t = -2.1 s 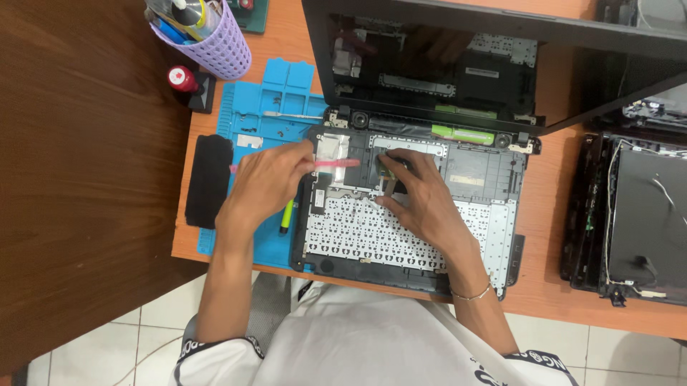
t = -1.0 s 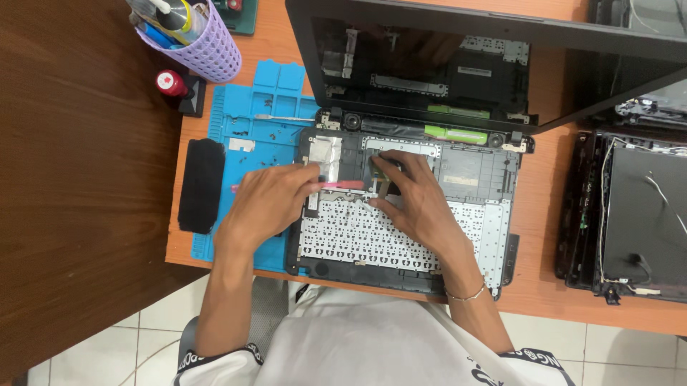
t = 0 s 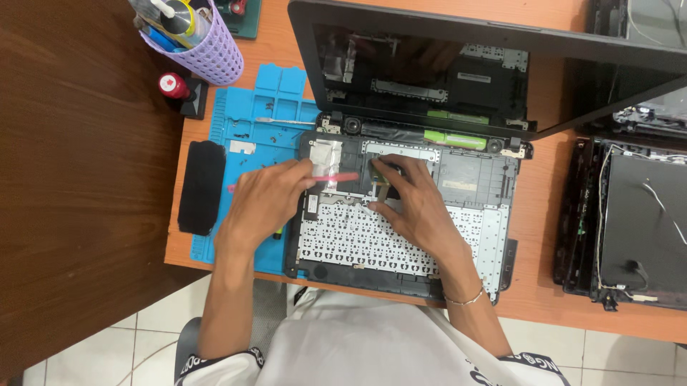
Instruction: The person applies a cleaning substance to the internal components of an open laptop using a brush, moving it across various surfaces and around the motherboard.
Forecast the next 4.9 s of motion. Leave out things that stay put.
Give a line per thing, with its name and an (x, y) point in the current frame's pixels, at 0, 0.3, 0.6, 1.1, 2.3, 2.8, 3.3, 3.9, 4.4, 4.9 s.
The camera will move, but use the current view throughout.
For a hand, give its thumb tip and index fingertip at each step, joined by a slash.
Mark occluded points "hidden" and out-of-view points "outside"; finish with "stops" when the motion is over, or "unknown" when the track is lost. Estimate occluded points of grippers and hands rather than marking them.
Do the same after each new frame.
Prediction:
pink toothbrush: (324, 179) (324, 167) (325, 163) (333, 166) (334, 155) (336, 158) (336, 148) (314, 147) (315, 146) (332, 153)
left hand: (313, 179)/(303, 176) (312, 171)/(304, 168) (312, 165)/(304, 164) (318, 169)/(310, 166) (318, 164)/(312, 153) (322, 162)/(315, 159) (323, 155)/(316, 154) (300, 159)/(294, 155) (296, 160)/(299, 150) (307, 163)/(316, 150)

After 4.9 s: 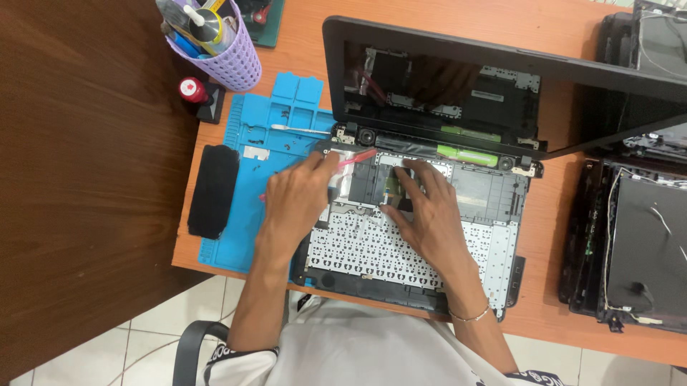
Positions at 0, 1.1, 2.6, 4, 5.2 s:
pink toothbrush: (346, 163) (319, 160) (284, 158) (291, 174) (286, 198)
left hand: (320, 172)/(330, 159) (309, 166)/(302, 166) (275, 162)/(269, 168) (280, 182)/(273, 186) (276, 210)/(267, 213)
right hand: (384, 209)/(399, 170) (368, 193)/(378, 158) stops

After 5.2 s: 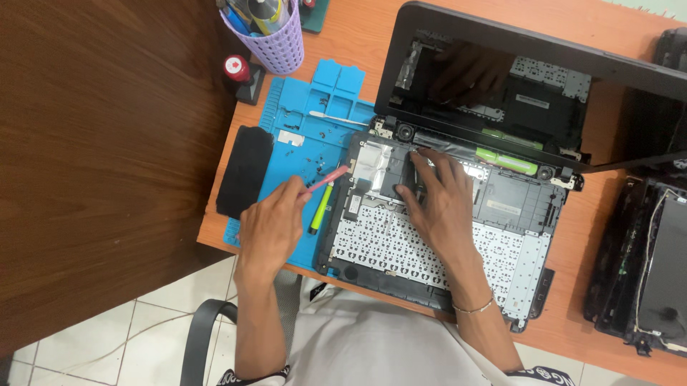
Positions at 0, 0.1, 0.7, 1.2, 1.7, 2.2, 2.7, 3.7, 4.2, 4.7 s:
pink toothbrush: (318, 184) (322, 185) (322, 193) (316, 192) (308, 192) (317, 193) (314, 194) (317, 212) (308, 222) (311, 213)
left hand: (307, 195)/(297, 197) (311, 193)/(300, 196) (311, 201)/(302, 205) (303, 202)/(293, 203) (294, 201)/(287, 202) (307, 195)/(299, 196) (303, 198)/(295, 197) (304, 218)/(299, 217) (296, 229)/(288, 230) (302, 221)/(294, 222)
right hand: (399, 189)/(414, 155) (399, 189)/(414, 154) (398, 189)/(413, 154) (397, 190)/(411, 156) (397, 190)/(410, 155) (396, 189)/(411, 155) (397, 189)/(412, 154) (394, 189)/(409, 154) (371, 204)/(379, 170) (360, 221)/(356, 193)

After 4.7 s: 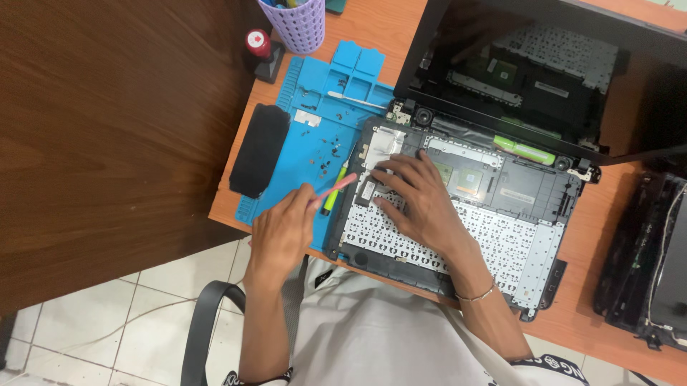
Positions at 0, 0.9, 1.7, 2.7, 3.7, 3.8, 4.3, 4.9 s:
pink toothbrush: (326, 193) (337, 171) (347, 161) (358, 137) (377, 133) (371, 129) (385, 132) (389, 135)
left hand: (317, 200)/(308, 202) (324, 181)/(315, 184) (338, 169)/(329, 172) (349, 146)/(341, 148) (365, 140)/(357, 142) (360, 136)/(352, 137) (375, 137)/(367, 138) (377, 140)/(369, 138)
right hand: (375, 204)/(373, 174) (379, 202)/(379, 180) (381, 199)/(381, 175) (383, 199)/(383, 174) (382, 198)/(383, 173) (383, 198)/(383, 174) (388, 194)/(384, 174) (394, 190)/(393, 171)

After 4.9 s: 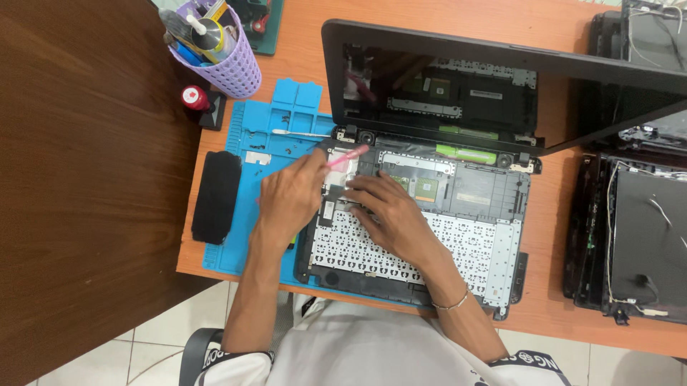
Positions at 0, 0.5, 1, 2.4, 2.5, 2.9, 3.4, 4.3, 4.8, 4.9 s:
pink toothbrush: (337, 162) (348, 163) (347, 171) (346, 182) (347, 179) (347, 188) (361, 187) (357, 178) (343, 206) (348, 198)
left hand: (327, 168)/(319, 168) (336, 173)/(332, 165) (338, 177)/(330, 177) (335, 189)/(328, 187) (334, 187)/(331, 183) (334, 195)/(328, 193) (350, 191)/(347, 183) (345, 183)/(341, 177) (330, 207)/(319, 207) (337, 201)/(329, 198)
right hand: (352, 213)/(347, 195) (392, 197)/(395, 166) (390, 202)/(397, 166) (386, 209)/(395, 166) (387, 209)/(396, 167) (386, 207)/(395, 165) (402, 214)/(418, 170) stops

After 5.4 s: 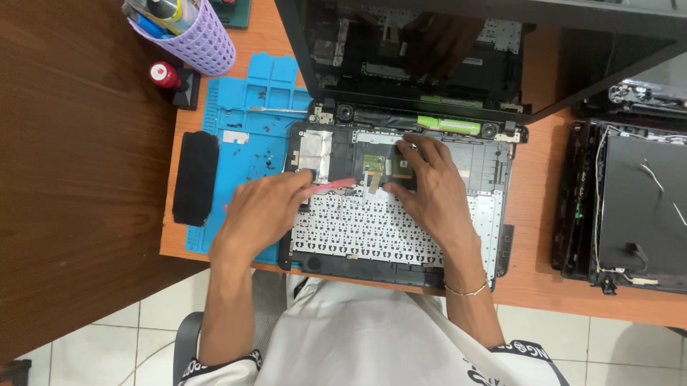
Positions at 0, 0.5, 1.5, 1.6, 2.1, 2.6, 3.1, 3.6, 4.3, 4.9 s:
pink toothbrush: (322, 188) (309, 180) (315, 185) (316, 178) (317, 168) (320, 163) (315, 145) (323, 145) (324, 149) (320, 139)
left hand: (309, 189)/(299, 190) (295, 183)/(283, 186) (301, 188)/(295, 184) (304, 184)/(296, 183) (306, 172)/(297, 175) (308, 169)/(300, 169) (302, 156)/(294, 153) (313, 152)/(305, 150) (309, 161)/(306, 156) (307, 149)/(302, 147)
right hand: (386, 189)/(401, 143) (387, 191)/(398, 144) (364, 184)/(370, 143) stops

